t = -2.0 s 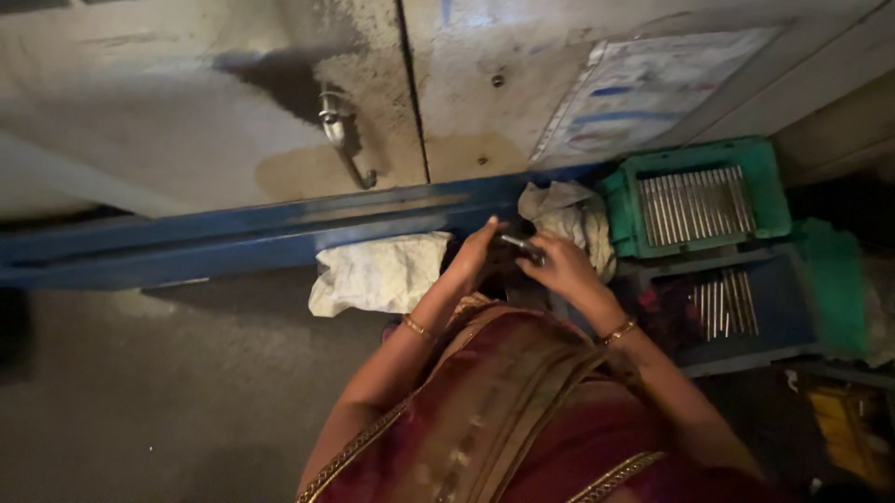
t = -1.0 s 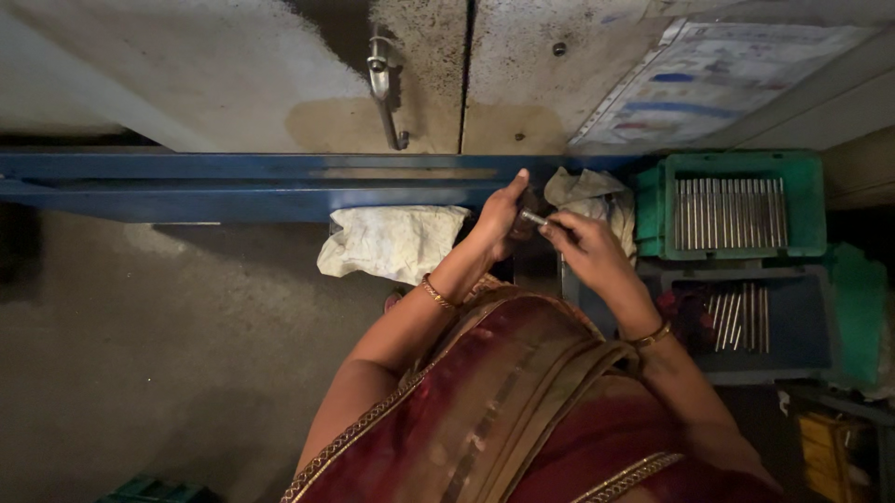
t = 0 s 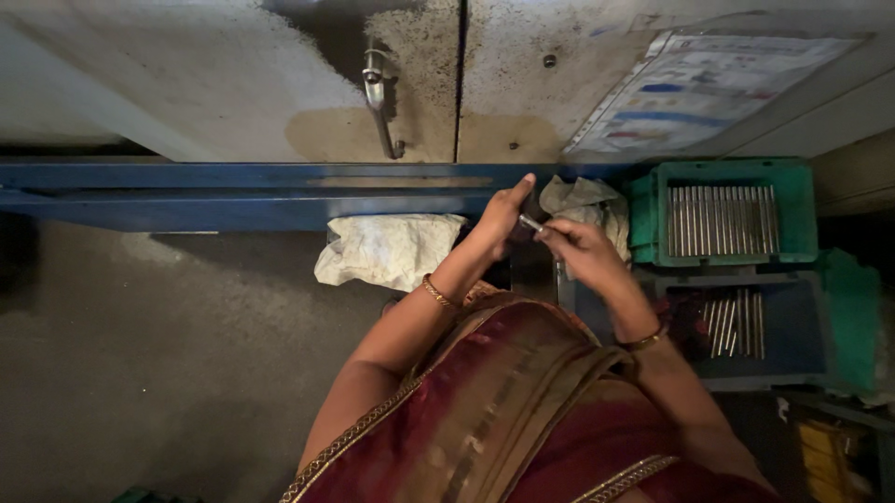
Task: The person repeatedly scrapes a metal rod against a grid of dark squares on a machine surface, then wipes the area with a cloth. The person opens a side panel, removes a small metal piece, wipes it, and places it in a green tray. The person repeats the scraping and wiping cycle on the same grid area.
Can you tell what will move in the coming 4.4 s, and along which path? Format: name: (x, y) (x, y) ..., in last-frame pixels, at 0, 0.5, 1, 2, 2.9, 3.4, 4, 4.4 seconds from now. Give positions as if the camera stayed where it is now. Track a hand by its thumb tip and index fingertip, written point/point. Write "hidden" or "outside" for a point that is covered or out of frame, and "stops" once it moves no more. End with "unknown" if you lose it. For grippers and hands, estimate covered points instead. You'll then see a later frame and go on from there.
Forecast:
shiny steel rod: (540, 228) (557, 216) (546, 219) (642, 209) (740, 197) hidden hidden hidden
small dark snap gauge: (526, 218) (523, 209) (528, 212) hidden (588, 292) stops
dirty beige rag: (586, 205) (586, 205) (586, 205) (586, 205) (586, 205) (586, 205) (599, 219) (587, 190)
left hand: (529, 176)/(532, 207) (516, 168)/(513, 198) (531, 172)/(530, 202) (572, 249)/(560, 254) (568, 265)/(569, 265) (555, 250)/(559, 249) (553, 240)/(558, 238) (562, 206)/(560, 188)
right hand: (543, 234)/(538, 240) (549, 242)/(551, 222) (552, 222)/(549, 225) (639, 224)/(625, 217) (724, 193)/(731, 180) (700, 229)/(718, 207) (581, 234)/(576, 212) (609, 195)/(599, 166)

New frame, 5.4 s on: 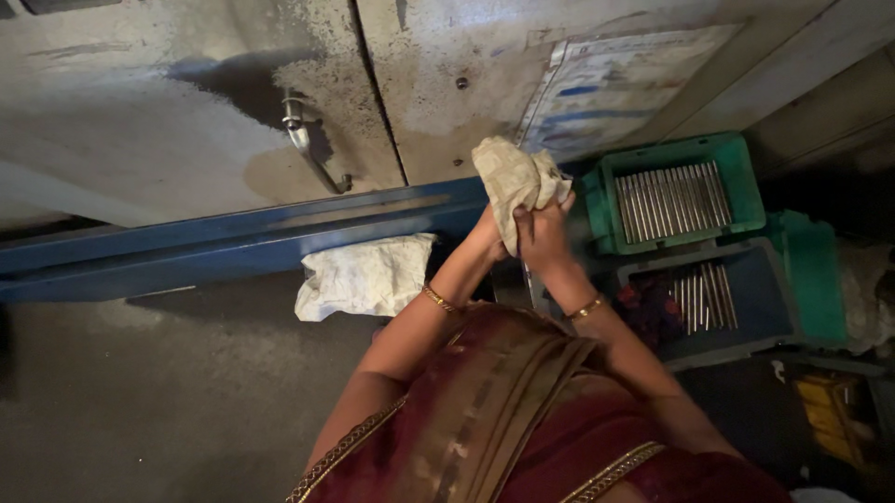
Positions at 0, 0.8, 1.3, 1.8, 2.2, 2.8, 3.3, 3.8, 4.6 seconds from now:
dirty beige rag: (517, 182) (493, 175) (553, 213) (543, 186) (565, 223) (537, 201) (565, 210) (544, 201) hidden
left hand: (525, 176)/(543, 171) (505, 175)/(524, 173) (533, 186)/(552, 171) (556, 214)/(553, 185) (559, 211)/(566, 204) (515, 184)/(523, 170) (481, 194)/(481, 170) (328, 128)/(331, 106) (275, 6)/outside
right hand: (518, 208)/(511, 187) (633, 211)/(600, 149) (596, 250)/(550, 160) (586, 186)/(529, 170) (552, 186)/(539, 164) (590, 190)/(549, 187) (571, 175)/(560, 176) (524, 193)/(545, 174) (331, 63)/(316, 41)

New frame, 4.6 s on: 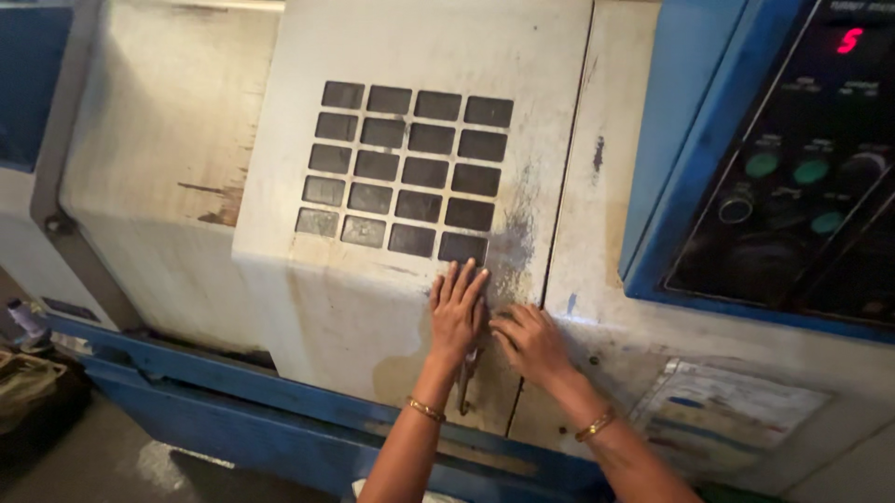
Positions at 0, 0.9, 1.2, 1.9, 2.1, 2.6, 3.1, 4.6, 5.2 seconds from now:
left hand: (482, 295)/(485, 266) (479, 300)/(482, 271) (480, 299)/(483, 271) (474, 352)/(479, 320) (491, 407)/(504, 386) outside outside outside outside
right hand: (498, 334)/(494, 319) (496, 316)/(494, 296) (497, 315)/(494, 296) (522, 431)/(513, 409) outside outside outside outside outside

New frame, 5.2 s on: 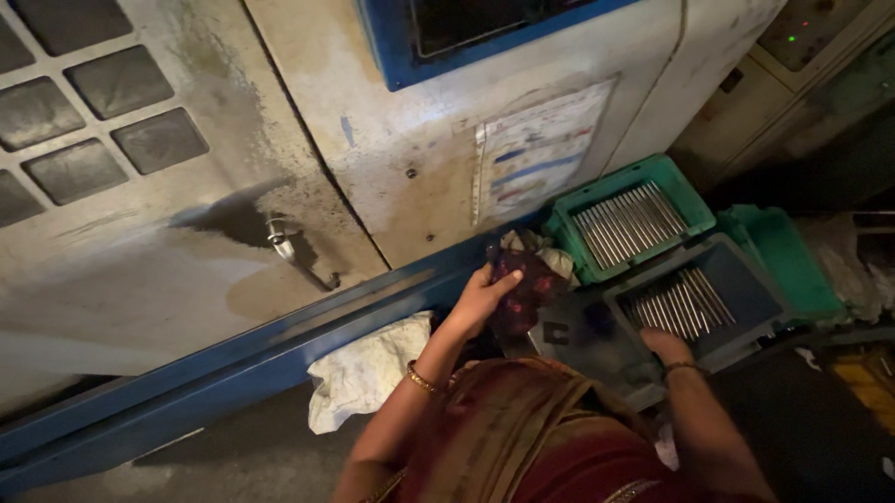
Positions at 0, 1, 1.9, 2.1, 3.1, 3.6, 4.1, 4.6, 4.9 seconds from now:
dark red patterned cloth: (520, 289) (593, 296) (521, 230) (442, 202) (553, 258) (603, 266) (619, 266) (652, 317) (652, 317)
dull steel rod: hidden hidden (556, 300) (525, 291) (594, 245) (747, 211) (654, 204) (422, 235) (351, 241)
left hand: (519, 273)/(523, 267) (589, 276)/(596, 280) (526, 224)/(510, 199) (428, 190)/(425, 177) (583, 275)/(573, 245) (615, 291)/(609, 283) (621, 284)/(624, 250) (427, 292)/(430, 277) (346, 301)/(356, 290)
right hand: (626, 343)/(631, 341) (640, 333)/(644, 345) (549, 304)/(539, 299) (557, 311)/(548, 313) (578, 255)/(567, 228) (830, 194)/(795, 190) (753, 170)/(709, 178) (428, 191)/(414, 162) (357, 218)/(342, 182)

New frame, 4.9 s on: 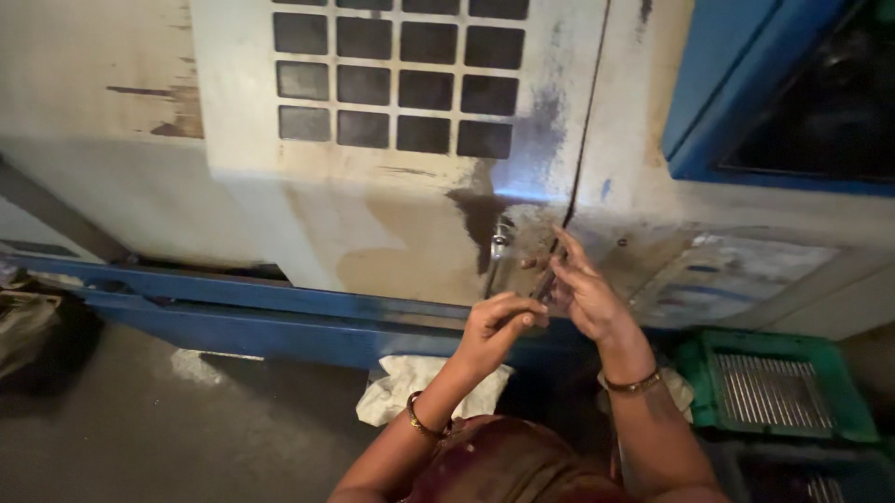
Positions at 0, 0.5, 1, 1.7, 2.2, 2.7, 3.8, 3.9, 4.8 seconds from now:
dull steel rod: (550, 272) (507, 269) (559, 191) (559, 153) (561, 154) (562, 150) (560, 154) (558, 145) (551, 129)
left hand: (533, 315)/(542, 311) (481, 294)/(497, 289) (458, 222)/(463, 194) (512, 139)/(515, 99) (506, 146)/(518, 115) (497, 151)/(518, 117) (500, 143)/(510, 125) (496, 140)/(505, 120) (496, 133)/(504, 113)
right hand: (559, 258)/(554, 226) (530, 245)/(498, 255) (576, 180)/(558, 181) (540, 158)/(558, 133) (546, 161)/(549, 135) (549, 156)/(545, 132) (549, 160)/(553, 145) (560, 158)/(559, 141) (610, 131)/(562, 115)

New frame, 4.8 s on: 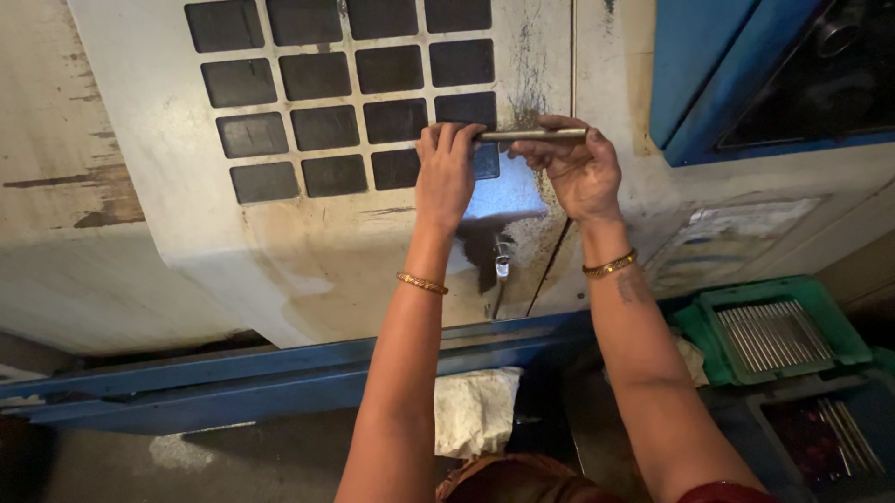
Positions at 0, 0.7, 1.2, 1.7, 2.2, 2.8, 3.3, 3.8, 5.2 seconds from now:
dull steel rod: (531, 136) (526, 124) (528, 128) (539, 145) (536, 157) (540, 156) (538, 162) stops
left hand: (472, 148)/(477, 126) (471, 145)/(466, 140) (487, 162)/(480, 153) (483, 161)/(478, 158) (476, 153)/(473, 154) (485, 155)/(478, 142) (480, 151)/(475, 144) (477, 154)/(471, 148) (477, 156)/(470, 151)
right hand: (597, 129)/(541, 120) (579, 106)/(543, 100) (571, 98)/(544, 103) (553, 136)/(532, 136) (525, 157)/(508, 147) (530, 153)/(516, 141) (519, 155)/(516, 144) (513, 161)/(510, 150) (514, 153)/(513, 140)

